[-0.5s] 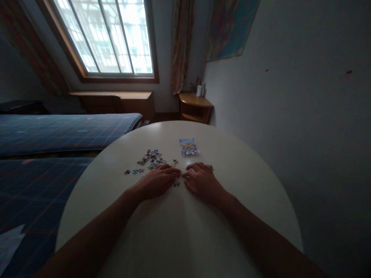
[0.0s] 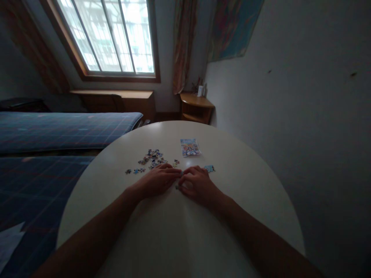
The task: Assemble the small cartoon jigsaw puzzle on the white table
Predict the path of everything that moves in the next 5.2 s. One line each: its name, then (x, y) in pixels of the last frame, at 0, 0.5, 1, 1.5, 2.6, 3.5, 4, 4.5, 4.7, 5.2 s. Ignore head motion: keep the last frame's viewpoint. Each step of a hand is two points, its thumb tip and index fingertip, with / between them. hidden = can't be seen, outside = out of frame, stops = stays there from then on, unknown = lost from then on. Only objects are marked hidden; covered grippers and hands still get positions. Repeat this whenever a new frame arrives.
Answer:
left hand: (175, 179)/(184, 178) (175, 178)/(184, 177) (175, 180)/(183, 177) (173, 177)/(181, 173) (178, 183)/(186, 175) (176, 182)/(184, 177) (176, 181)/(182, 179) (179, 183)/(186, 181) stops
right hand: (180, 188)/(180, 185) (185, 186)/(184, 184) (184, 183)/(184, 180) (195, 180)/(192, 177) (191, 172)/(190, 170) (191, 177)/(191, 174) (198, 172)/(196, 166) (199, 172)/(197, 170) (198, 173)/(198, 171) (196, 171)/(195, 170)

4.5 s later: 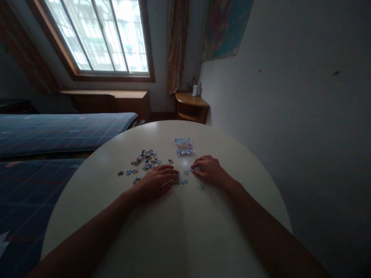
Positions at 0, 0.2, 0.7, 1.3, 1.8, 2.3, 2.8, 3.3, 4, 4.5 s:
light blue jigsaw piece: (186, 173) (186, 173) (186, 173) (184, 171) (184, 171) (184, 172) (183, 172) (187, 166) stops
blue patterned jigsaw piece: (201, 187) (201, 187) (201, 187) (201, 187) (201, 187) (201, 187) (201, 187) (201, 187) (201, 187) (188, 174)
right hand: (193, 171)/(191, 169) (193, 172)/(192, 170) (190, 170)/(189, 169) (187, 172)/(181, 166) (187, 174)/(183, 169) (187, 174)/(182, 173) (187, 175)/(183, 174) (193, 169)/(189, 168) (203, 190)/(200, 187) (189, 177)/(187, 174)

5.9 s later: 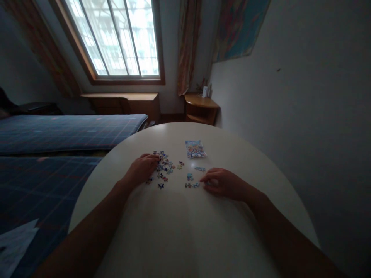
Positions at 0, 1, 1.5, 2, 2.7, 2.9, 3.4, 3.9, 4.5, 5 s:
left hand: (157, 162)/(160, 161) (168, 172)/(172, 170) (150, 164)/(150, 165) (147, 169)/(149, 169) (139, 165)/(140, 166) (137, 170)/(137, 170) (144, 161)/(147, 162) (156, 165)/(157, 156) (142, 161)/(142, 159) (143, 158)/(146, 159)

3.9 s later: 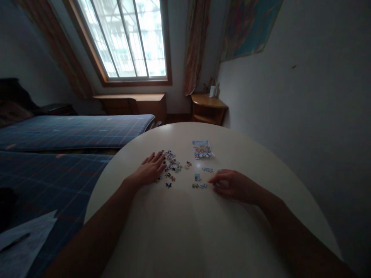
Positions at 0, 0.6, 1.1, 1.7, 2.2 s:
left hand: (164, 165)/(164, 156) (150, 160)/(150, 158) (151, 158)/(154, 158) (170, 165)/(174, 161) (168, 163)/(172, 162)

